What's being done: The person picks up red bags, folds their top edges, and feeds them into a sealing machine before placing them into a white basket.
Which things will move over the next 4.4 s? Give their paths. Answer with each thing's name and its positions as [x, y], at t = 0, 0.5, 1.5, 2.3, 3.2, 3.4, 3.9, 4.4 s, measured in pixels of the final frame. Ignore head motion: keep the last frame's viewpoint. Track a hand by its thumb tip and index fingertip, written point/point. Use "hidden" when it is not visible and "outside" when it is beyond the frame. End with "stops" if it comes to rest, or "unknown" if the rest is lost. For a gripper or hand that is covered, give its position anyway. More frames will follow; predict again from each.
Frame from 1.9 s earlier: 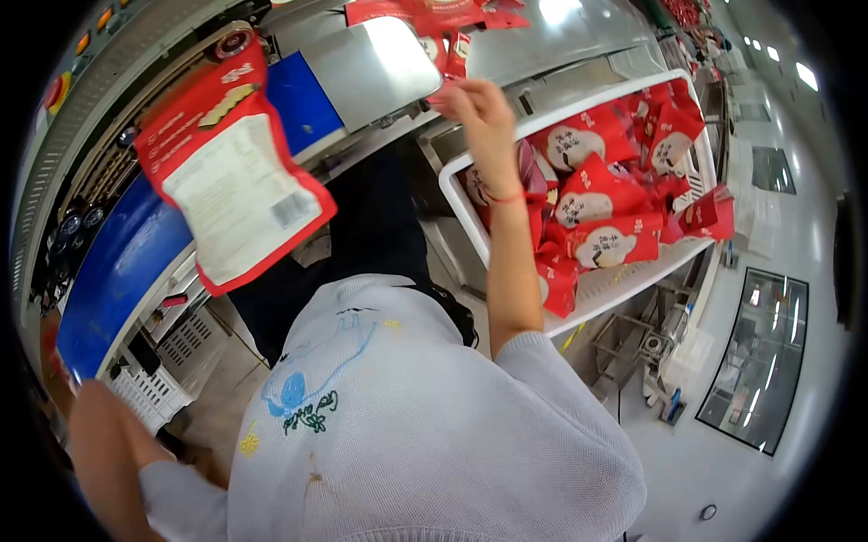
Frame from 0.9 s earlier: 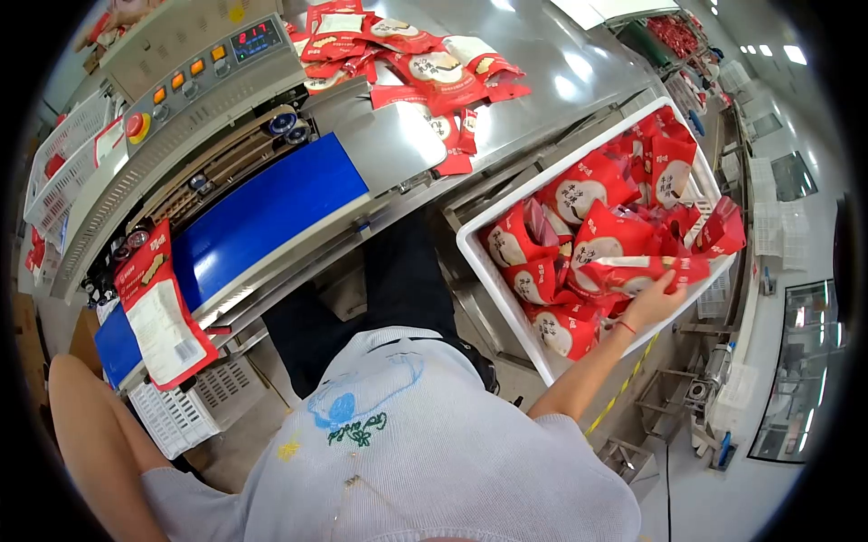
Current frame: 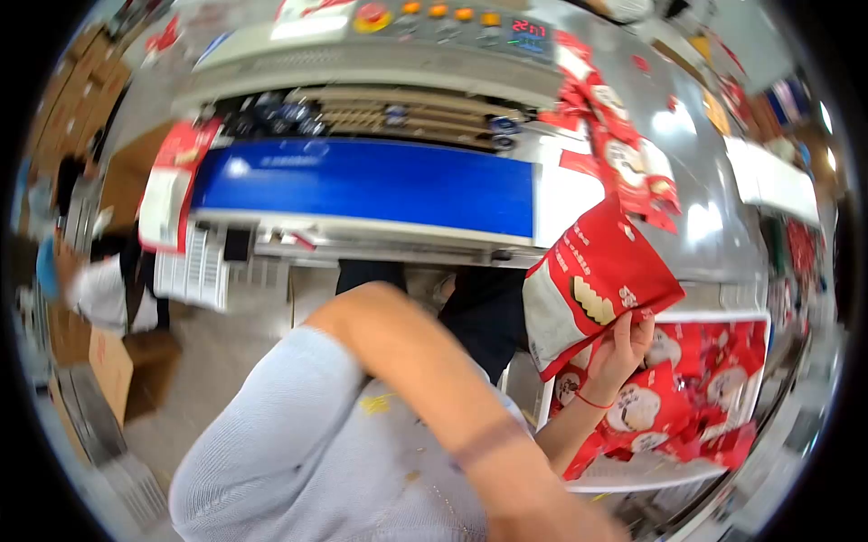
red snack bag: [597, 287] [585, 276] [572, 217] [522, 214] [369, 199] stops
red snack bag: hidden hidden hidden hidden [615, 352] [571, 343] [562, 220] [563, 219]
left hand: outside outside [531, 181]/[531, 189] [434, 136]/[436, 147] [563, 343]/[603, 275] [568, 339]/[589, 293] [534, 180]/[534, 187] [524, 148]/[524, 158]
right hand: [626, 310]/[638, 289] [604, 307]/[613, 289] [617, 215]/[610, 207] [578, 169]/[580, 167] [621, 393]/[622, 386] [624, 378]/[641, 350] [603, 232]/[603, 226] [610, 195]/[616, 202]

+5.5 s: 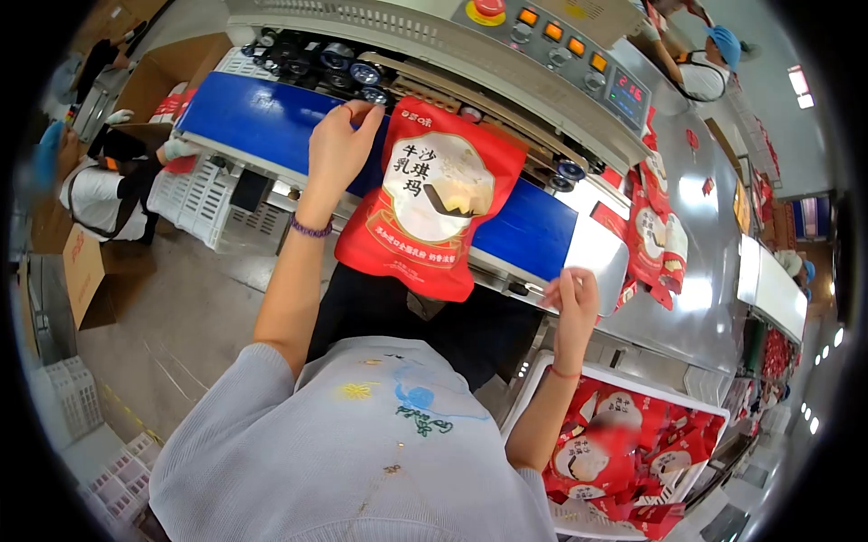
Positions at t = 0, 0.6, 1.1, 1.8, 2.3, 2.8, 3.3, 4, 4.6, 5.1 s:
red snack bag: [434, 196] [358, 153] [337, 128] [305, 141] [553, 243] [638, 294] [618, 287] [575, 258] [456, 186] [456, 186]
red snack bag: hidden hidden hidden hidden hidden hidden hidden hidden [597, 395] [645, 375]
left hand: [379, 105]/[372, 107] [314, 76]/[305, 90] [325, 76]/[314, 92] [279, 123]/[287, 122] [557, 238]/[560, 238] [644, 255]/[641, 251] [631, 242]/[625, 239] [584, 212]/[570, 209] [614, 361]/[608, 360] [639, 375]/[643, 365]
right hand: [564, 270]/[561, 271] [507, 317]/[505, 320] [523, 347]/[525, 345] [535, 332]/[530, 325] [628, 290]/[625, 284] [685, 305]/[696, 298] [674, 283]/[679, 286] [641, 248]/[647, 251] [590, 400]/[600, 398] [655, 395]/[665, 376]

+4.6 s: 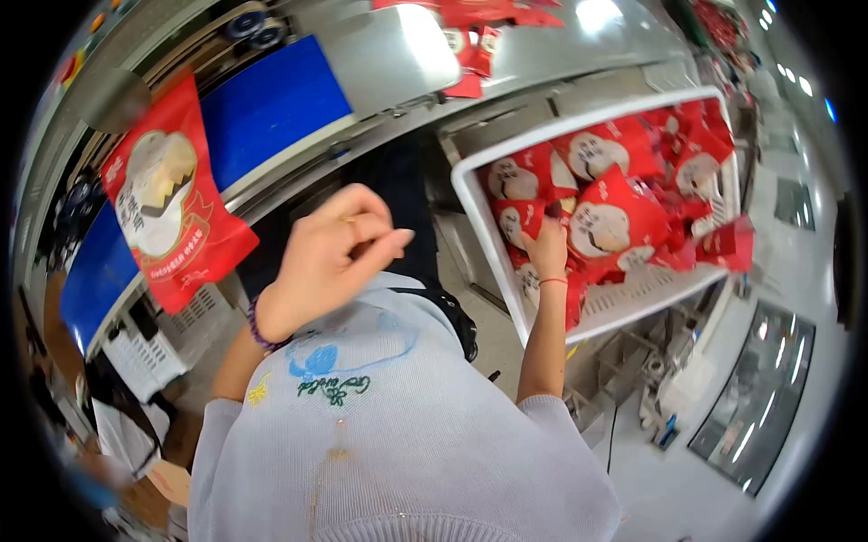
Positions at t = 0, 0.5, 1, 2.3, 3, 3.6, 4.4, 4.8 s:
red snack bag: [526, 224] [463, 239] [396, 75] [232, 153] stops
red snack bag: [613, 220] [613, 220] [613, 220] [610, 198] [581, 149] [492, 65] [158, 272] [158, 272]
red snack bag: [604, 149] [604, 149] [604, 149] [604, 149] [604, 149] [604, 149] [612, 130] [616, 134]
left hand: [400, 238]/[388, 245] [495, 212]/[496, 179] [378, 56]/[371, 60] [406, 149]/[417, 155] [546, 138]/[548, 120] [440, 24]/[440, 39] [478, 107]/[478, 126] [508, 130]/[505, 137]
right hand: [528, 230]/[539, 217] [568, 228]/[558, 173] [495, 68]/[497, 52] [605, 191]/[635, 177] [606, 148]/[608, 130] [517, 15]/outside [619, 124]/[635, 126] [640, 139]/[642, 150]

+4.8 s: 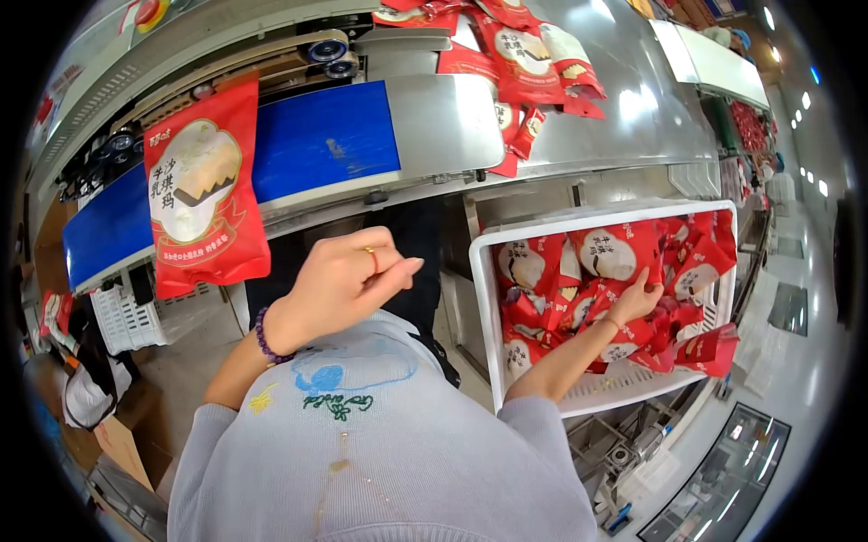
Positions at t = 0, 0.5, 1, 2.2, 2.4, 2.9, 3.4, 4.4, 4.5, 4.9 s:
red snack bag: [57, 318] [57, 318] [57, 318] [57, 318] [57, 318] [57, 318] [82, 388] [178, 398] [179, 400] [165, 402]
red snack bag: [617, 253] [505, 250] [423, 138] [264, 230] [221, 249] stops
left hand: [405, 265]/[398, 276] [477, 234]/[475, 204] [374, 112]/[389, 113] [185, 163]/[206, 186] [154, 258]/[175, 257] [147, 336]/[156, 330] [78, 422]/[76, 416] [136, 366]/[143, 358] [136, 365]/[147, 362] [205, 406]/[190, 379]
right hand: [647, 264]/[646, 280] [541, 263]/[604, 230] [520, 139]/[512, 123] [389, 58]/[434, 82] [401, 75]/[417, 85] [449, 128]/[444, 146] [444, 151]/[440, 169] [184, 352]/[186, 343] [187, 354]/[192, 343] [229, 372]/[220, 362]

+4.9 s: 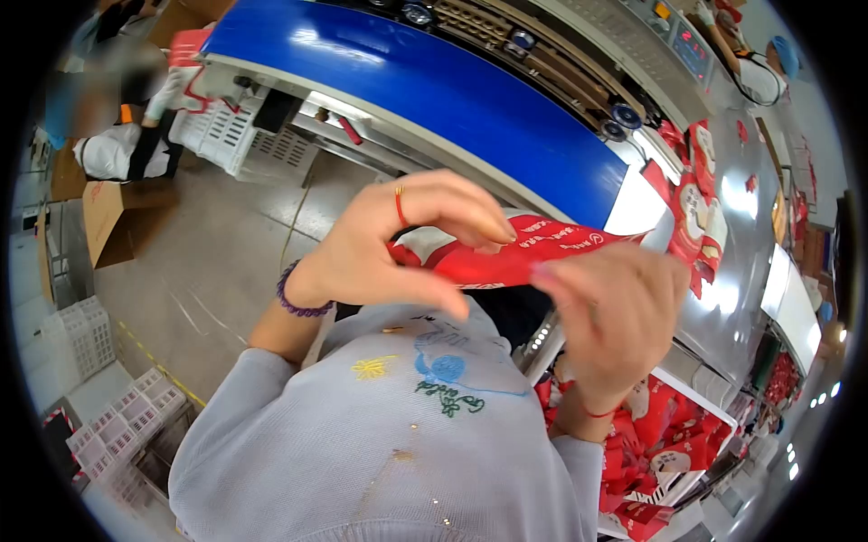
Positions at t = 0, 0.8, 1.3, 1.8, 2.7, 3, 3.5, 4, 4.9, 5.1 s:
red snack bag: [509, 252] [520, 276] [492, 308] [401, 185] [547, 286] [731, 283] [702, 176] stops
red snack bag: hidden hidden hidden hidden hidden [589, 369] [589, 369] [589, 369] [623, 351] [593, 294]
torn red bag strip: hidden hidden hidden [525, 309] [582, 346] [482, 300] [375, 248] [317, 220] [256, 259] [256, 259]
left hand: [476, 277]/[488, 247] [496, 285]/[502, 273] [516, 288]/[502, 283] [334, 97]/[352, 100] [601, 193]/[615, 218] [561, 255]/[564, 273] [527, 281]/[528, 288] [331, 230]/[335, 212] [615, 361]/[637, 334] [611, 280]/[615, 271]
right hand: [552, 275]/[560, 265] [521, 310]/[538, 305] [535, 304]/[554, 286] [579, 420]/[581, 404] [664, 350]/[665, 344] [785, 320]/[770, 322] [698, 301]/[701, 286] [565, 350]/[576, 321] [670, 394]/[691, 388] [650, 328]/[668, 316]

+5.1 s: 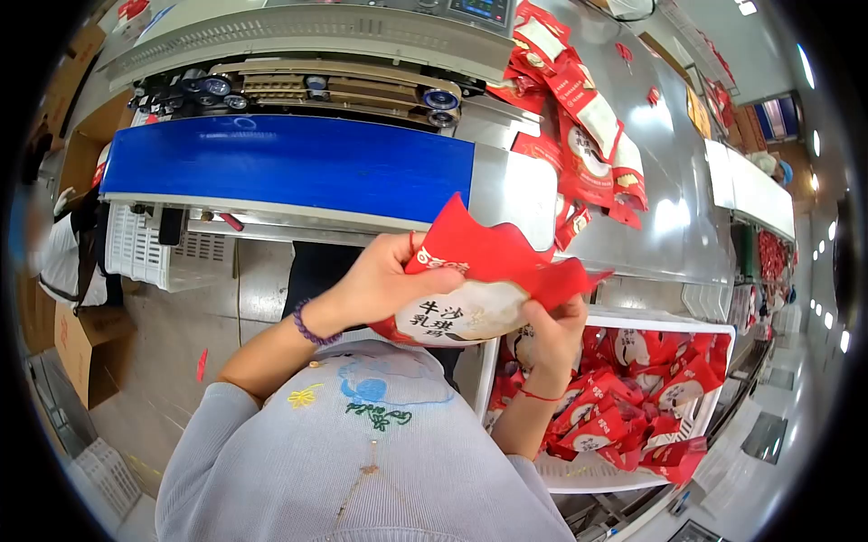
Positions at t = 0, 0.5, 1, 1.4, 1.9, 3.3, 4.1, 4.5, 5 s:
red snack bag: [481, 282] [504, 222] [473, 201] [375, 178] [375, 178] [375, 178] hidden hidden hidden
red snack bag: hidden hidden hidden hidden [550, 348] [498, 201] [441, 188] [379, 178] [379, 178]
left hand: [451, 269]/[459, 257] [464, 159]/[462, 175] [414, 116]/[412, 128] [280, 114]/[288, 117] [479, 304]/[485, 307] [457, 156]/[454, 157] [392, 105]/[393, 114] [331, 186]/[343, 188] [473, 304]/[477, 304]
right hand: [537, 295]/[556, 273] [570, 193]/[571, 187] [533, 148]/[549, 162] [517, 171]/[515, 177] [561, 373]/[579, 363] [559, 211]/[559, 196] [510, 140]/[528, 151] [592, 247]/[571, 254] [555, 346]/[566, 341]

